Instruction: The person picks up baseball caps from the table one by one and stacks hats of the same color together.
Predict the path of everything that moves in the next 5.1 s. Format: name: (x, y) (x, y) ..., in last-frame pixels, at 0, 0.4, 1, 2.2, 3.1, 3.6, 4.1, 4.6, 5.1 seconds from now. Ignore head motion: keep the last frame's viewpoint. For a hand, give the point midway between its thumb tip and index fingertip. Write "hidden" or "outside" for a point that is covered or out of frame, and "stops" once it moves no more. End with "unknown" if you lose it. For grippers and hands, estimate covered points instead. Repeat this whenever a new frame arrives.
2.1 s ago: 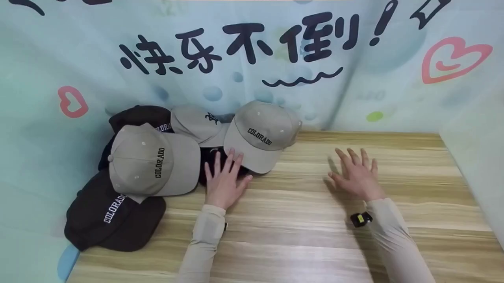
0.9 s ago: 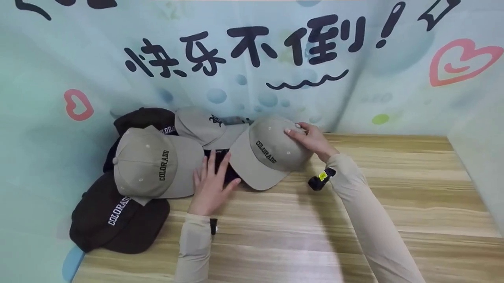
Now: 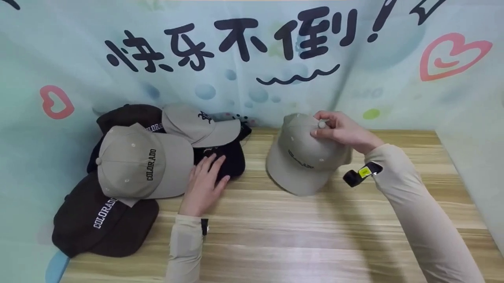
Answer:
beige COLORADO cap: (306, 154) (330, 179) (346, 187) (358, 178) (363, 177) stops
beige COLORADO cap: (145, 164) (145, 164) (145, 164) (145, 164) (145, 164) (145, 163) (144, 150) (184, 148) (258, 154)
left hand: (226, 161) (233, 165) (237, 169) (237, 170) (140, 139) (110, 140) (111, 120) (172, 111) (259, 124)
right hand: (310, 125) (326, 143) (343, 147) (345, 160) (354, 182) (372, 198) stops

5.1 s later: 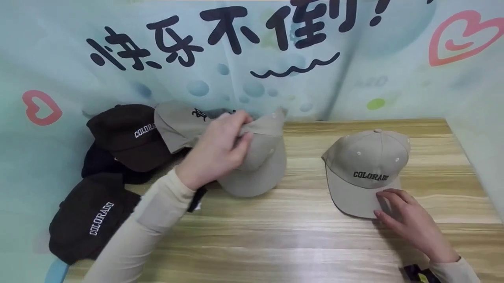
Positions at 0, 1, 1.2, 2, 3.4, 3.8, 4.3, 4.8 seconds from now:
beige COLORADO cap: (252, 156) (389, 185) (383, 182) (377, 180) (366, 174) stops
beige cap with black letter R: (181, 124) (181, 124) (181, 124) (181, 124) (181, 124) (181, 124) (181, 124) (201, 125)
left hand: (251, 124) (405, 151) (408, 144) (398, 149) (258, 121) (222, 114) (194, 107) (177, 107)
right hand: (375, 197) (428, 198) (411, 202) (391, 209) (378, 204) (378, 203) stops

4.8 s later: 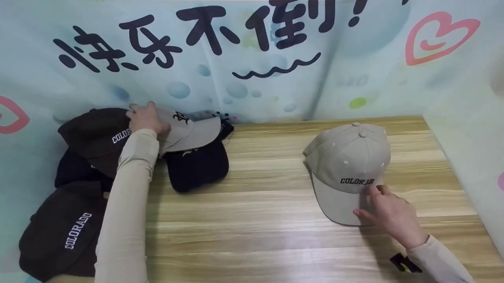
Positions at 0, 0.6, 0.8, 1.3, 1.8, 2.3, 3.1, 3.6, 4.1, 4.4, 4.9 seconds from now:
beige cap with black letter R: (181, 130) (182, 130) (182, 131) (191, 131) (217, 133) (262, 144) (343, 180) (362, 177) (356, 177) stops
left hand: (157, 110) (154, 104) (150, 100) (162, 91) (207, 94) (256, 105) (341, 144) (390, 133) (381, 132) (376, 143) (358, 142)
right hand: (361, 197) (360, 195) (358, 193) (358, 195) (357, 196) (359, 186) (382, 186) (374, 201) (363, 205) (362, 205) (368, 202)

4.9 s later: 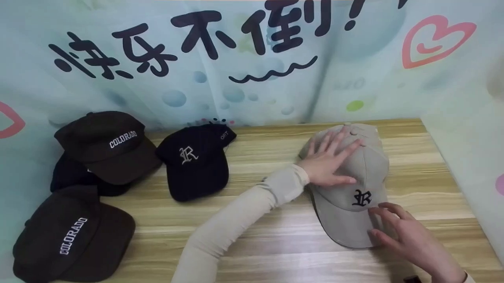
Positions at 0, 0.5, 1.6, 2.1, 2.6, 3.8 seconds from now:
black cap with letter R: (194, 160) (194, 160) (197, 161) (198, 164) (203, 164) (269, 173)
left hand: (357, 153) (265, 137) (197, 124) (191, 120) (197, 120) (274, 123)
right hand: (368, 215) (367, 215) (370, 212) (370, 209) (350, 200) (285, 203)

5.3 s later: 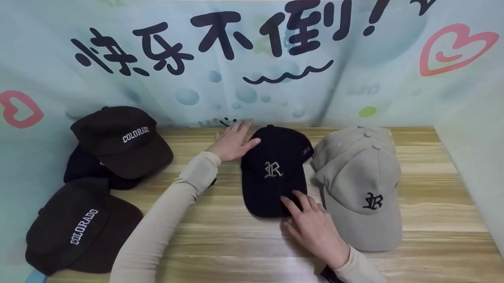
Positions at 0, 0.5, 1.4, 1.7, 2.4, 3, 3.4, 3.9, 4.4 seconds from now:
brown COLORADO cap: (122, 141) (122, 141) (122, 141) (131, 142) (150, 144) (172, 147) (197, 162) (205, 167) (207, 166)
left hand: (255, 123) (201, 128) (121, 105) (114, 110) (135, 103) (159, 101) (193, 118) (200, 120) (202, 121)
right hand: (282, 204) (278, 218) (253, 232) (257, 233) (256, 236) stops

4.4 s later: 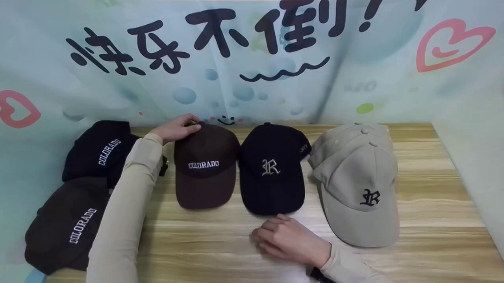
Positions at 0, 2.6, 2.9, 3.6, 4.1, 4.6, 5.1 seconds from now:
black COLORADO cap: (99, 153) (129, 155) (127, 149) (123, 119) (161, 125) (224, 168) (266, 175)
left hand: (199, 119) (97, 123) (105, 109) (108, 82) (150, 89) (226, 134) (274, 137)
right hand: (256, 235) (334, 190) (332, 191) (318, 188) (315, 190) (316, 194) (305, 209)

